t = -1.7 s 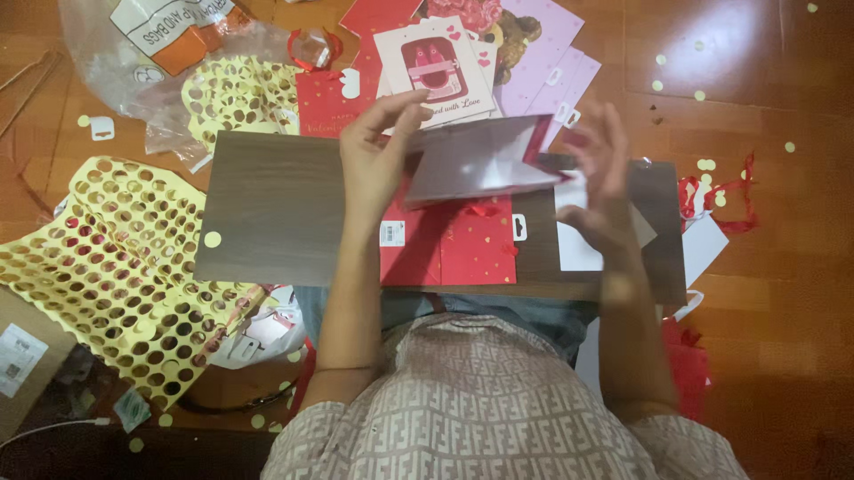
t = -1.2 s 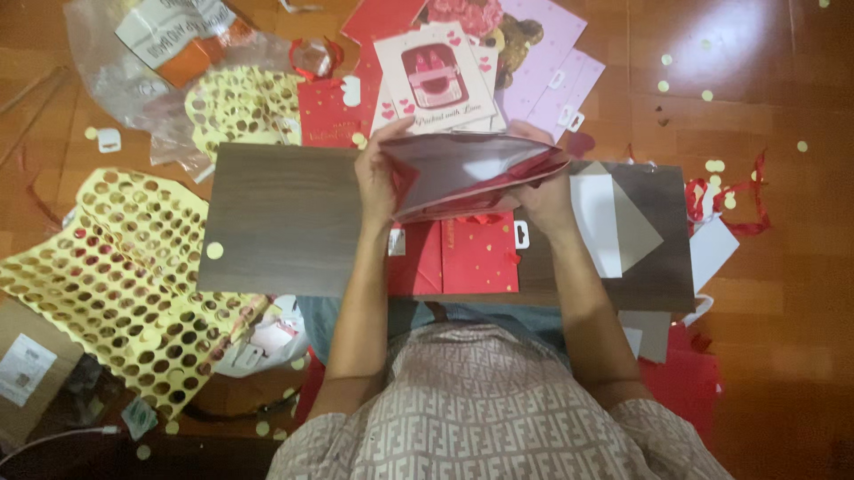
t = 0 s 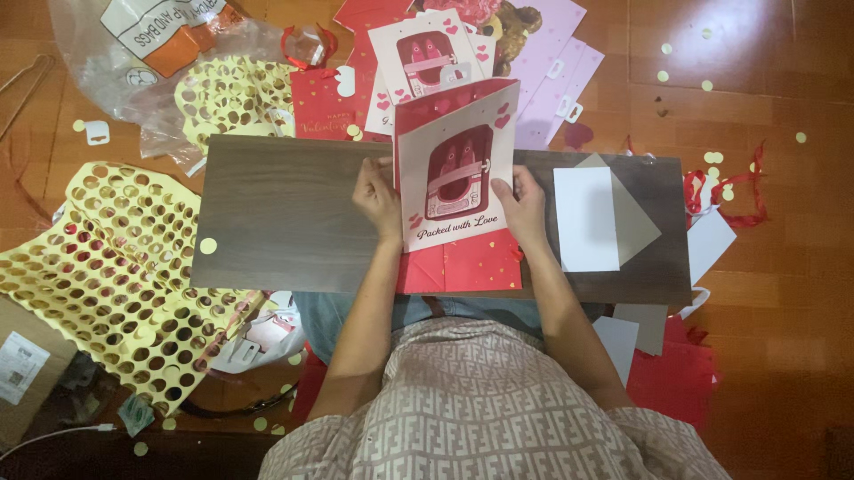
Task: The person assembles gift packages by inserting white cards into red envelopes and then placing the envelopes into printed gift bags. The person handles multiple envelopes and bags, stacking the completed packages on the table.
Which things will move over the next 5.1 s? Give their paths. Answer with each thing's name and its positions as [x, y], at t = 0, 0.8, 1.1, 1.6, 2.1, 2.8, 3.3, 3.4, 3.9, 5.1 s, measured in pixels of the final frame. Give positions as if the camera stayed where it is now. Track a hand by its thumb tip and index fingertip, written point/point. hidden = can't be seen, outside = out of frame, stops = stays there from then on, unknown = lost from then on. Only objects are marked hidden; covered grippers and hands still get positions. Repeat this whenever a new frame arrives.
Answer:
white "Packed with Love" gift bag: [456, 168] [437, 153] [449, 79] [449, 90] stops
red gift bag with ribbon handles: [458, 265] [458, 265] [458, 265] [449, 229] [445, 227] [435, 209] [436, 160] [435, 160] [434, 154] [457, 128]
left hand: [371, 161]/[391, 160] [425, 179]/[399, 144] [439, 183]/[421, 147] [504, 294]/[515, 226] [476, 306]/[495, 230] [486, 248]/[476, 194] [467, 222]/[460, 195] [464, 218]/[459, 197] [462, 202]/[458, 193] [444, 162]/[445, 158]
right hand: [493, 180]/[496, 173] [497, 167]/[503, 144] [520, 98]/[520, 77] [498, 152]/[495, 143] [507, 170]/[510, 155] [500, 183]/[507, 185] [502, 183]/[504, 181] [503, 183]/[507, 176] [488, 198]/[489, 186] [492, 171]/[491, 141]

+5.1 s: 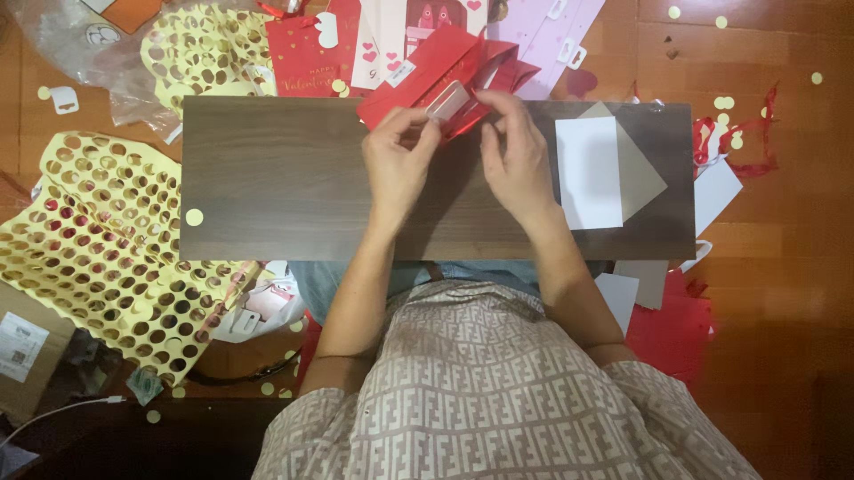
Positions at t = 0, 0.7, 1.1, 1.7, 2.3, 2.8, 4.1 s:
red gift bag with ribbon handles: [443, 83] [475, 92] [487, 97] [519, 76] [523, 88] [502, 82] [490, 114]
left hand: [434, 120]/[435, 116] [430, 117]/[435, 100] [437, 140]/[444, 115] [446, 140]/[448, 119] [452, 124]/[450, 113] [444, 117]/[443, 109] [468, 145]/[475, 139]
right hand: [488, 128]/[486, 95] [474, 138]/[473, 130] [491, 131]/[492, 122] [495, 128]/[497, 124] [493, 131]/[492, 126] [480, 137]/[485, 119] [492, 143]/[499, 139]

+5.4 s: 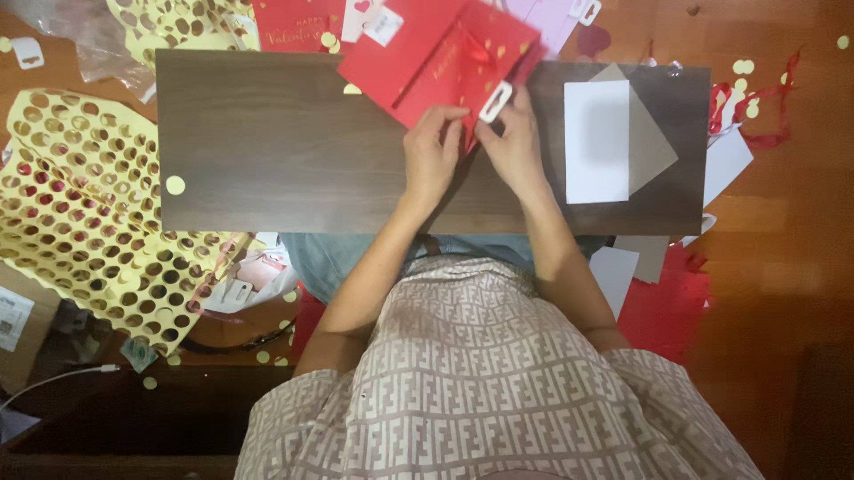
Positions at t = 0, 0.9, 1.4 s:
red gift bag with ribbon handles: [440, 61] [427, 48] [428, 53]
left hand: [456, 122]/[460, 113] [440, 110]/[444, 104] [437, 115]/[438, 113]
right hand: [478, 123]/[478, 100] [470, 100]/[473, 94] [463, 108]/[460, 95]

